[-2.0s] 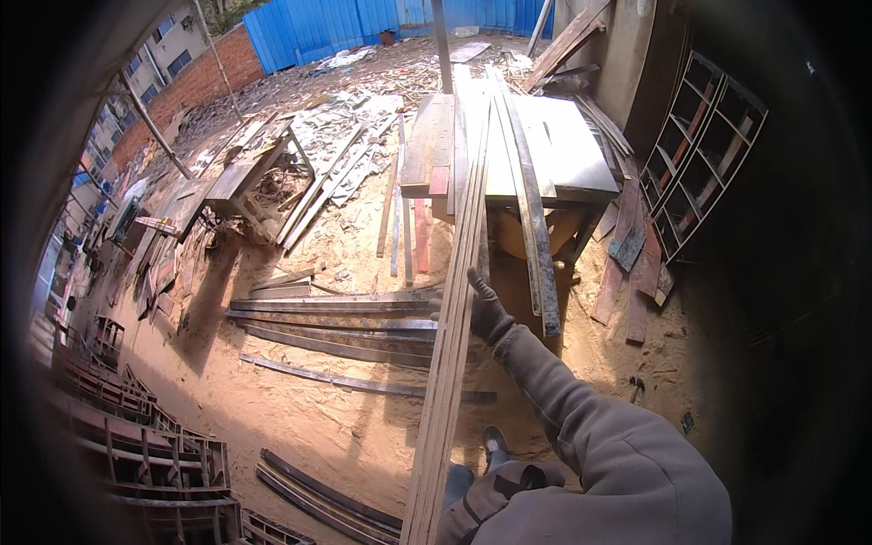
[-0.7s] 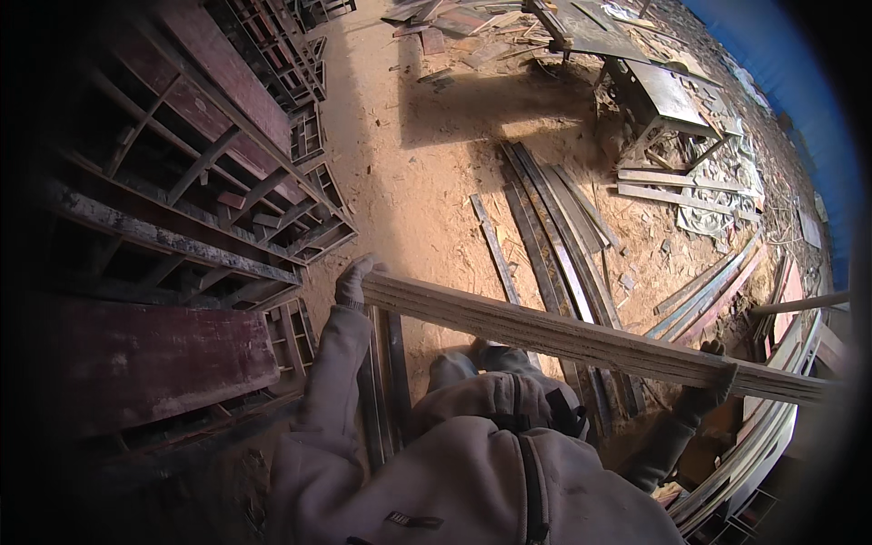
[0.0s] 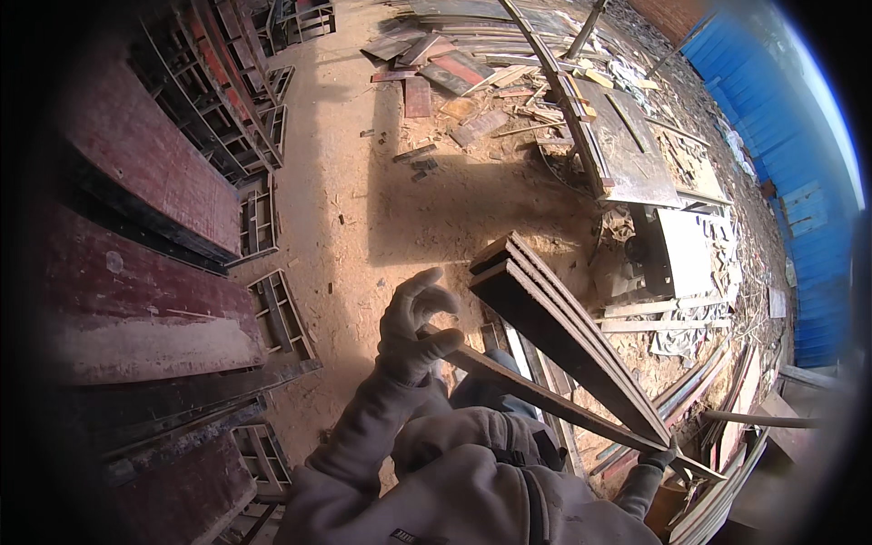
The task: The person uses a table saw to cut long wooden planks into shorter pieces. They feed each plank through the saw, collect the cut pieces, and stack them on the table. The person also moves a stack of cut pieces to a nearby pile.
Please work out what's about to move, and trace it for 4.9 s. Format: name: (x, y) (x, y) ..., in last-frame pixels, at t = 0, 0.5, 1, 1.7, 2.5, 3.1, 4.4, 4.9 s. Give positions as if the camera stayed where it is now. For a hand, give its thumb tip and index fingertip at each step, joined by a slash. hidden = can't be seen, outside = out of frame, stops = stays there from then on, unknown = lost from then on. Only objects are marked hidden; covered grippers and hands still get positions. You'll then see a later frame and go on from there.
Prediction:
bundle of long plywood strips: (572, 347) (611, 201) (627, 147) (591, 147) (584, 167) (573, 171) (569, 165) (599, 158)
left hand: (455, 354)/(430, 276) (566, 89)/(520, 49) (573, 1)/(600, 20) (600, 7)/(622, 44) (576, 12)/(600, 45) (578, 13)/(602, 44) (593, 35)/(607, 54) (604, 38)/(597, 39)
right hand: (675, 439)/(664, 428) (650, 358)/(639, 345) (622, 295)/(614, 288) (616, 280)/(608, 279) (618, 309)/(619, 309) (612, 306)/(613, 311) (608, 297)/(603, 312) (605, 273)/(587, 286)

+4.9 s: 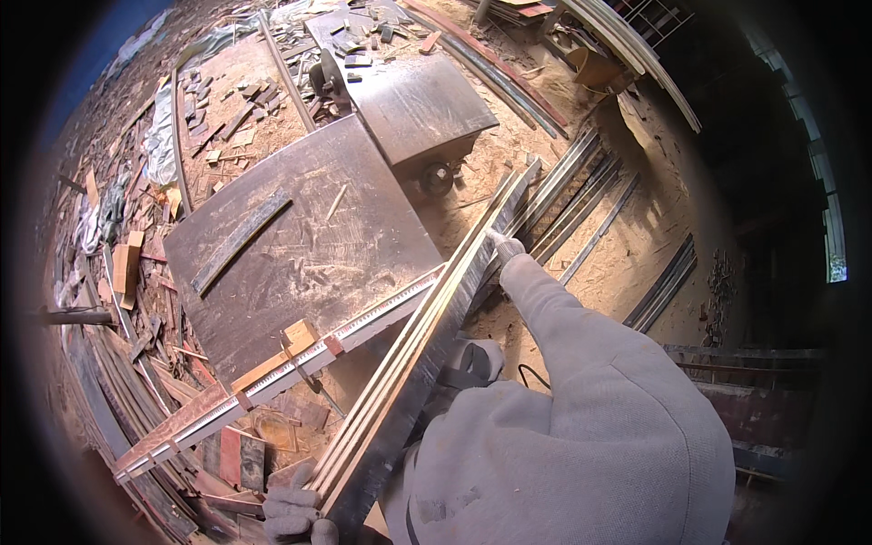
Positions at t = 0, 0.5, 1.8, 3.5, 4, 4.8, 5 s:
bundle of long plywood strips: (429, 334) (442, 299) (393, 227) (379, 288) (382, 286) (434, 191) (422, 203)
left hand: (325, 530)/(309, 521) (263, 511)/(243, 498) (251, 401)/(239, 378) (301, 379)/(287, 351) (311, 373)/(299, 348) (264, 370)/(254, 346) (266, 379)/(252, 355)
right hand: (488, 231)/(494, 243) (503, 221)/(484, 225) (424, 200)/(418, 193) (501, 184)/(475, 166) (500, 178)/(481, 162) (436, 188)/(416, 177) (428, 199)/(421, 196)

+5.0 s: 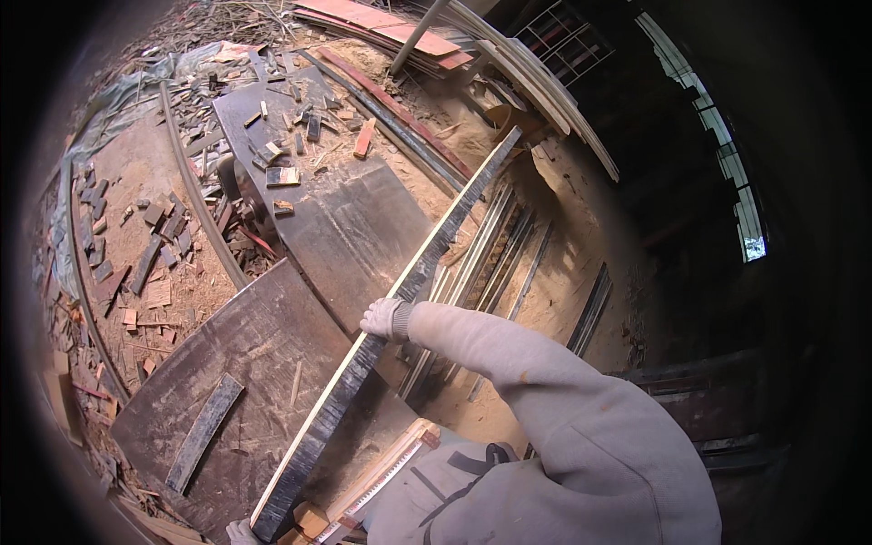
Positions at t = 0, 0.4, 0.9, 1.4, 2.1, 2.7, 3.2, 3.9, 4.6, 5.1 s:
bundle of long plywood strips: (375, 338) (387, 408) (472, 338) (474, 311) (367, 278) (369, 287) (364, 293) (363, 293) (367, 293) (371, 270)
sliding saw table with ruler fence: (266, 402) (266, 402) (266, 402) (266, 402) (166, 323) (180, 312) (178, 308) (178, 308) (187, 302) (180, 282)
left hand: (262, 530)/(242, 513) (290, 510)/(277, 493) (388, 434)/(369, 421) (345, 411)/(331, 401) (247, 378)/(237, 370) (255, 355)/(248, 351) (244, 363)/(239, 358) (236, 369)/(234, 361) (235, 366)/(233, 361) (239, 354)/(233, 348)
right hand: (380, 332)/(371, 326) (489, 302)/(474, 292) (560, 250)/(549, 242) (549, 261)/(543, 255) (464, 213)/(454, 204) (479, 215)/(470, 204) (477, 223)/(464, 208) (480, 228)/(461, 206) (479, 234)/(465, 213) (448, 237)/(432, 220)

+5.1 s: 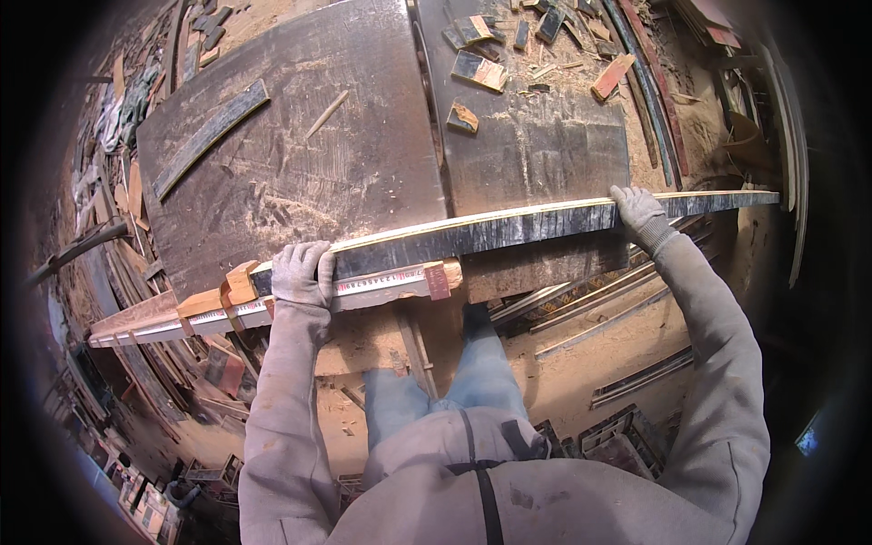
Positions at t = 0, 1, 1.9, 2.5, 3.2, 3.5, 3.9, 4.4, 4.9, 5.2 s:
bundle of long plywood strips: (525, 225) (511, 165) (494, 151) (496, 129) (589, 236) (569, 289) (589, 279) (582, 287) (586, 284) (584, 274)
stack of short black plywood pieces: hidden hidden hidden hidden (363, 246) (397, 352) (348, 316) (347, 288) (354, 296) (358, 310)
sliding saw table with ruler fence: (293, 143) (287, 84) (284, 74) (279, 56) (262, 160) (301, 272) (316, 347) stops
left hand: (333, 256)/(328, 246) (310, 190)/(309, 188) (308, 173)/(306, 174) (302, 152)/(300, 154) (364, 254)/(342, 227) (395, 376)/(382, 350) (332, 339)/(323, 321) (332, 308)/(317, 270) (338, 320)/(340, 288) (350, 328)/(351, 296)
right hand: (622, 222)/(616, 194) (597, 174)/(588, 150) (554, 164)/(540, 136) (551, 142)/(539, 112) (582, 255)/(579, 218) (576, 298)/(565, 286) (589, 295)/(578, 282) (578, 287)/(575, 271) (576, 286)/(578, 265) (587, 278)/(579, 262)

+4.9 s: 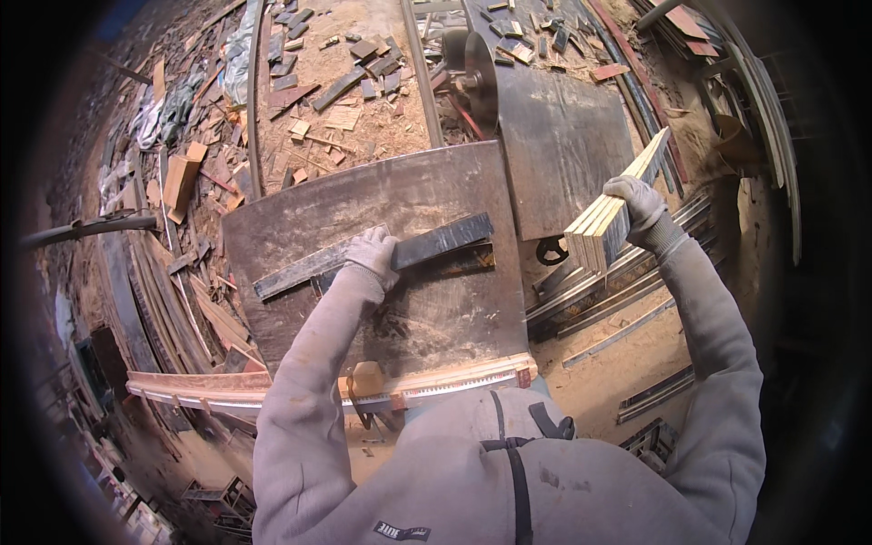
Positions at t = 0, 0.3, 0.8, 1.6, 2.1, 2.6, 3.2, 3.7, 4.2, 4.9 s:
bundle of long plywood strips: (617, 210) (613, 204) (623, 208) (620, 207) (609, 196) (519, 251) (495, 281) (549, 315) (573, 330) (568, 341)
stack of short black plywood pieces: (409, 253) (412, 266) (393, 262) (345, 217) (348, 197) stops
single short dark plywood strip: (319, 264) (319, 264) (319, 264) (340, 206) hidden hidden hidden hidden hidden hidden
left hand: (391, 277)/(396, 245) (401, 287)/(408, 250) (376, 280)/(383, 249) (330, 226)/(334, 206) (429, 213)/(363, 161) (327, 322)/(332, 324) (264, 361)/(269, 364) (319, 327)/(310, 338) (460, 356)/(450, 341) (466, 374)/(458, 348)
right hand: (609, 217)/(608, 190) (617, 211)/(609, 189) (618, 220)/(618, 193) (617, 219)/(614, 190) (606, 205)/(600, 183) (438, 299)/(421, 284) (585, 238)/(577, 228) (653, 287)/(646, 275) (676, 306)/(669, 290) (667, 308)/(658, 290)

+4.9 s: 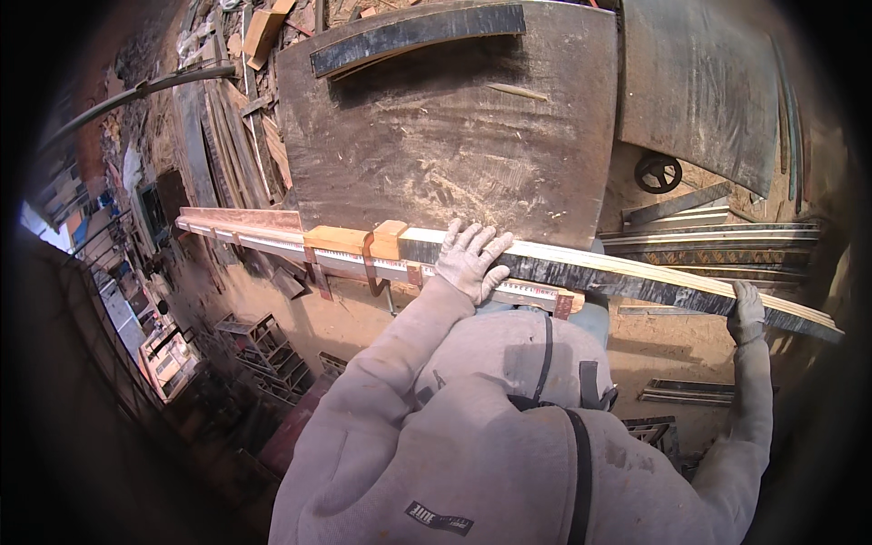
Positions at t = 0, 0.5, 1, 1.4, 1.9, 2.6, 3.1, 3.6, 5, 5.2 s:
bundle of long plywood strips: (627, 279) (654, 278) (652, 59) (674, 54) (675, 49) (658, 24) (654, 16) (752, 63) (716, 165) (707, 148)
stack of short black plywood pieces: hidden hidden hidden hidden hidden hidden hidden outside (432, 64) (422, 55)
sliding saw table with ruler fence: (450, 136) (470, 120) outside outside outside outside outside outside (439, 115) (439, 115)
left hand: (501, 265)/(503, 233) (505, 252)/(503, 232) (486, 8)/(480, 7) (507, 7)/(502, 5) (492, 7)/(488, 4) outside outside outside (430, 61)/(434, 79) (488, 98)/(511, 120)
right hand: (738, 307)/(738, 280) (732, 309)/(733, 284) (761, 122)/(753, 93) (758, 119)/(751, 96) (746, 104)/(739, 83) (716, 72)/(703, 44) (712, 63)/(703, 37) (710, 48)/(699, 24) (715, 176)/(705, 148) (660, 161)/(659, 138)

